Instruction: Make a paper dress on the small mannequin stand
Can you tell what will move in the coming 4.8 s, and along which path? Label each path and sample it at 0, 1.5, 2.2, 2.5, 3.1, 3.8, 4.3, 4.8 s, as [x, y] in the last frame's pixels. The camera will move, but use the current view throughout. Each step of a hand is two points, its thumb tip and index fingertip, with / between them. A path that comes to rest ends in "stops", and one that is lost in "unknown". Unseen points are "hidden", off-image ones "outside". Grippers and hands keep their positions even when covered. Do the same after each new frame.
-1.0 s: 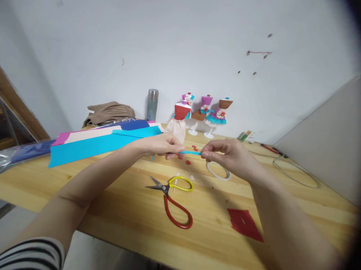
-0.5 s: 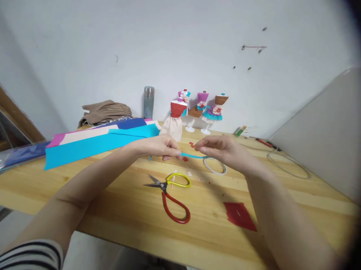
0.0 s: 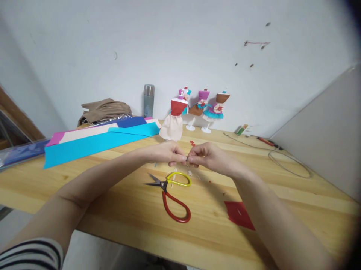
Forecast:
narrow turquoise paper strip: [187, 159] [188, 155] [190, 142] [189, 138] [188, 151] [210, 164] [215, 164] [187, 143]
left hand: [189, 162]/[180, 167] [187, 159]/[177, 165] [170, 145]/[168, 148] [161, 139]/[160, 142] [180, 152]/[176, 157] [186, 149]/[183, 145] [181, 142]/[180, 143] [182, 143]/[176, 145]
right hand: [185, 160]/[194, 167] [188, 154]/[195, 164] [210, 145]/[219, 154] [212, 142]/[220, 150] [196, 141]/[192, 141] [189, 150]/[194, 154] [190, 148]/[191, 150] [192, 144]/[197, 152]

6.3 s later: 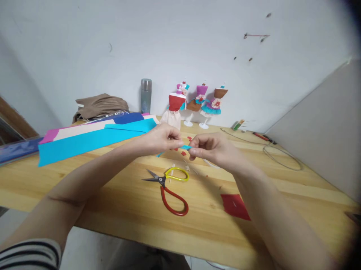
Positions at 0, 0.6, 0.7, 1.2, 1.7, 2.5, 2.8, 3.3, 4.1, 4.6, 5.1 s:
narrow turquoise paper strip: [186, 148] [181, 140] [179, 134] [173, 113] [174, 112] [174, 111] [173, 111] [173, 111] [172, 114] [172, 118] [171, 117]
small mannequin with red bodice and cream skirt: [174, 113] [174, 113] [174, 113] [174, 113] [174, 113] [174, 113] [174, 113] [171, 113] [171, 115] [170, 118] [171, 118]
left hand: [182, 145]/[175, 150] [170, 140]/[168, 144] [168, 135]/[166, 138] [162, 114]/[162, 116] [163, 111]/[164, 114] [167, 111]/[165, 112] [166, 111]/[166, 111] [167, 109]/[167, 110] [171, 112]/[170, 108] [170, 111]/[166, 109] [167, 112]/[166, 111]
right hand: [186, 151]/[191, 155] [187, 142]/[190, 146] [186, 136]/[190, 139] [180, 115]/[183, 117] [180, 112]/[184, 115] [179, 111]/[183, 112] [177, 111]/[182, 112] [176, 111]/[181, 112] [176, 113]/[180, 115] [175, 116]/[177, 117] [177, 117]/[177, 119]

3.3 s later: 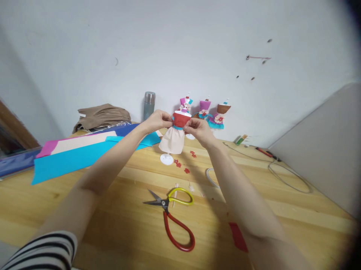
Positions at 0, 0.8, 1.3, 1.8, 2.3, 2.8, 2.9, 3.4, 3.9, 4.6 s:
narrow turquoise paper strip: [178, 127] [177, 132] [177, 136] [176, 136] [177, 136] [178, 139] [178, 139] [176, 141] stops
small mannequin with red bodice and cream skirt: [177, 132] [177, 136] [176, 139] [178, 140] [180, 141] [174, 143] [174, 143] stops
left hand: [172, 125]/[172, 126] [177, 130]/[175, 125] [175, 128]/[171, 126] [172, 129]/[171, 128] [175, 140]/[181, 132] [174, 138]/[179, 130] [174, 139]/[179, 131] [172, 140]/[180, 132] [173, 143]/[179, 133] [177, 147]/[184, 135]
right hand: [181, 128]/[186, 129] [182, 132]/[186, 133] [181, 135]/[182, 135] [182, 137]/[183, 138] [180, 136]/[183, 138] [196, 128]/[198, 138] [198, 128]/[199, 134] [191, 136]/[193, 141] [179, 145]/[182, 150] [181, 142]/[184, 149]

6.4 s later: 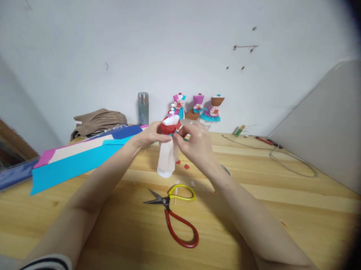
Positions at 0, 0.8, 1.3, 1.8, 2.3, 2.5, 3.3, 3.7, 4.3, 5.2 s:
narrow turquoise paper strip: [173, 136] [177, 135] [177, 135] [176, 136] [174, 137] [172, 137] [165, 142] [164, 141] [169, 138] [172, 135]
left hand: [172, 140]/[178, 130] [173, 139]/[177, 129] [174, 139]/[177, 128] [174, 138]/[178, 129] [174, 139]/[179, 130] [172, 140]/[178, 130] [167, 135]/[176, 132] [166, 139]/[174, 133] [166, 137]/[175, 130] [168, 136]/[173, 128]
right hand: [176, 134]/[181, 140] [182, 130]/[185, 138] [187, 131]/[189, 136] [180, 137]/[183, 140] [175, 140]/[174, 144] [173, 142]/[172, 145] [177, 143]/[169, 144] [176, 142]/[167, 143] [188, 136]/[178, 141] [193, 142]/[185, 149]

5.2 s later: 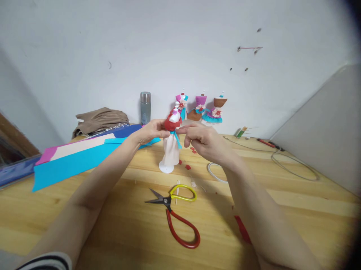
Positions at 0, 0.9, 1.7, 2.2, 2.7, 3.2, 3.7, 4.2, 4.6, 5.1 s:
narrow turquoise paper strip: [175, 135] [180, 135] [184, 136] [180, 137] [176, 140] stops
small mannequin with red bodice and cream skirt: [171, 137] [179, 138] [179, 139] [179, 139] [175, 143] stops
left hand: [171, 136]/[176, 128] [188, 140]/[183, 129] [182, 139]/[182, 132] [173, 120]/[176, 113] [175, 122]/[173, 119] [176, 126]/[175, 123] [180, 124]/[175, 123] [175, 123]/[174, 123] [176, 125]/[173, 123] [179, 124]/[175, 123]
right hand: [197, 142]/[188, 150] [188, 130]/[186, 129] [193, 123]/[193, 121] [195, 122]/[192, 122] [190, 125]/[189, 124] stops

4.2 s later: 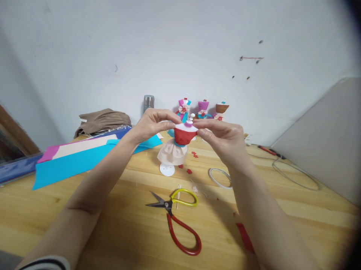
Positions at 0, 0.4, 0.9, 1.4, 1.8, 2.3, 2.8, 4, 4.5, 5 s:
left hand: [180, 126]/[178, 126] [182, 128]/[178, 126] [184, 127]/[180, 126] [185, 125]/[182, 124] [181, 119]/[183, 119] [183, 129]/[180, 126] [186, 124]/[181, 126] [185, 145]/[189, 133] [181, 143]/[185, 137] [179, 141]/[186, 138]
right hand: [195, 130]/[193, 128] [196, 128]/[193, 128] [195, 128]/[194, 127] [197, 125]/[194, 128] [197, 125]/[194, 125] [194, 127]/[191, 125] [195, 127]/[191, 126] [200, 127]/[195, 124] [205, 128]/[203, 126] [196, 133]/[203, 135]

